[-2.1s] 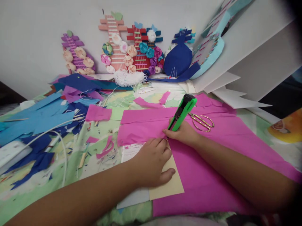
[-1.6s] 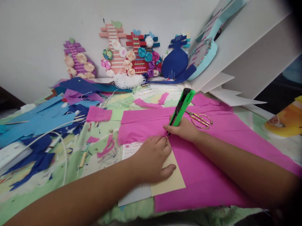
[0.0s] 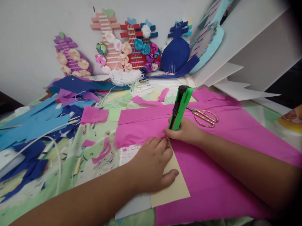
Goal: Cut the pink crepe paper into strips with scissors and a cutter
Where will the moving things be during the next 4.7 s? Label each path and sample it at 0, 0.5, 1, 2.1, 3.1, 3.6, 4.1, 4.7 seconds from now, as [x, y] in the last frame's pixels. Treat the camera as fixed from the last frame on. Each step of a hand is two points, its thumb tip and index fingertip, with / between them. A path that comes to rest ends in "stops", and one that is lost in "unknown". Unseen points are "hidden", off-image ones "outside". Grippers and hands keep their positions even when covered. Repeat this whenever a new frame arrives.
green and black utility knife: [180, 109] [186, 105] [181, 108] [184, 113] [182, 110] [183, 116] [197, 110] [196, 114]
left hand: [177, 172]/[172, 152] [177, 172]/[172, 149] [178, 171]/[172, 145] [177, 172]/[172, 146] [177, 172]/[172, 145] [177, 171]/[171, 149] [176, 173]/[170, 147] [177, 178]/[169, 147]
right hand: [165, 131]/[174, 131] [165, 127]/[176, 129] [165, 130]/[175, 132] [166, 137]/[176, 135] [166, 134]/[176, 135] [166, 141]/[178, 138] [173, 127]/[183, 131] [169, 136]/[178, 137]

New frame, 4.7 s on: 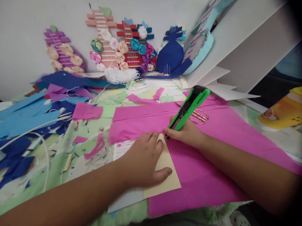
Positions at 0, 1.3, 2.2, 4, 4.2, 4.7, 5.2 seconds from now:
green and black utility knife: [188, 110] [196, 104] [197, 104] [188, 110] [193, 106] [197, 113] [202, 122]
pale yellow paper template: [161, 171] [157, 167] [147, 142] hidden [89, 163] stops
left hand: [170, 170]/[163, 142] [173, 150]/[163, 131] [152, 154]/[150, 151] unknown
right hand: [163, 131]/[171, 132] [175, 108]/[178, 118] [176, 107]/[179, 115] [165, 133]/[174, 134] [165, 130]/[174, 132] [165, 134]/[174, 136] [164, 136]/[173, 138]

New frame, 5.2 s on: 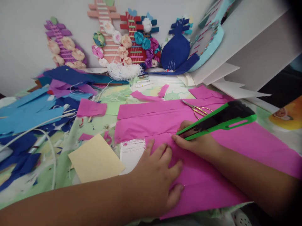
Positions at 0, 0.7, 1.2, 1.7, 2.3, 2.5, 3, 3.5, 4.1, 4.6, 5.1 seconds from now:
green and black utility knife: [215, 121] [205, 112] [200, 117] [210, 114] [211, 115] [213, 114] [204, 117] [206, 111] [203, 122] [206, 121] [205, 113]
left hand: [184, 187]/[183, 160] [183, 187]/[183, 161] [183, 187]/[183, 161] [183, 186]/[183, 161] [182, 186]/[182, 161] [183, 187]/[182, 161] [182, 187]/[182, 161] [183, 187]/[180, 158] [183, 187]/[176, 152] stops
right hand: [173, 135]/[182, 137] [174, 134]/[185, 136] [170, 138]/[184, 140] [174, 137]/[187, 138] [174, 137]/[186, 139] [175, 135]/[187, 138] [174, 139]/[186, 142] [175, 136]/[186, 140] [173, 143]/[186, 145] [173, 142]/[186, 143] [175, 140]/[187, 141]

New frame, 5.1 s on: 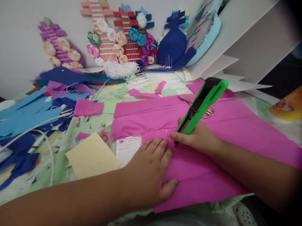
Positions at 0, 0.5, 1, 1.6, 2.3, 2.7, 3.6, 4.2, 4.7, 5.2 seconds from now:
green and black utility knife: [200, 107] [198, 114] [200, 111] [199, 109] [201, 112] [200, 108] [206, 121] [203, 114] [202, 105] [239, 106]
right hand: [170, 135]/[183, 136] [169, 140]/[182, 141] [170, 139]/[182, 139] [170, 140]/[181, 140] [169, 140]/[182, 140] [171, 139]/[181, 140] [170, 146]/[184, 145] [168, 142]/[183, 142] [171, 136]/[183, 137] [181, 141]/[195, 144]

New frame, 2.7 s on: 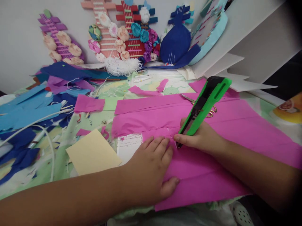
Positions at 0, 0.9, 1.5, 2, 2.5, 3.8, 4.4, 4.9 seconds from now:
green and black utility knife: [203, 107] [210, 120] [207, 113] [206, 104] [246, 106] [235, 130] [231, 125] [223, 125]
left hand: [179, 180]/[174, 146] [178, 180]/[174, 148] [178, 179]/[173, 146] [178, 180]/[176, 149] [178, 180]/[176, 153] stops
right hand: [173, 138]/[183, 139] [172, 145]/[186, 144] [170, 141]/[185, 141] [173, 135]/[185, 137] [183, 141]/[198, 144] [176, 146]/[185, 146] [174, 147]/[187, 145] [174, 144]/[190, 146]

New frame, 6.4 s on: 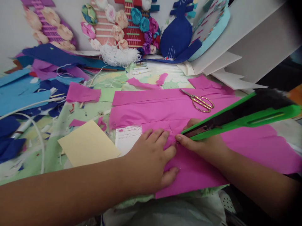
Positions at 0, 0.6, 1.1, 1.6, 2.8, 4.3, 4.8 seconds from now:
green and black utility knife: [235, 117] [232, 112] [234, 107] [224, 107] [233, 106] [232, 106] [228, 114]
right hand: [176, 134]/[188, 137] [176, 134]/[190, 136] [177, 133]/[191, 136] [176, 134]/[192, 138] [177, 135]/[193, 138] [178, 136]/[195, 141] [175, 143]/[190, 146]

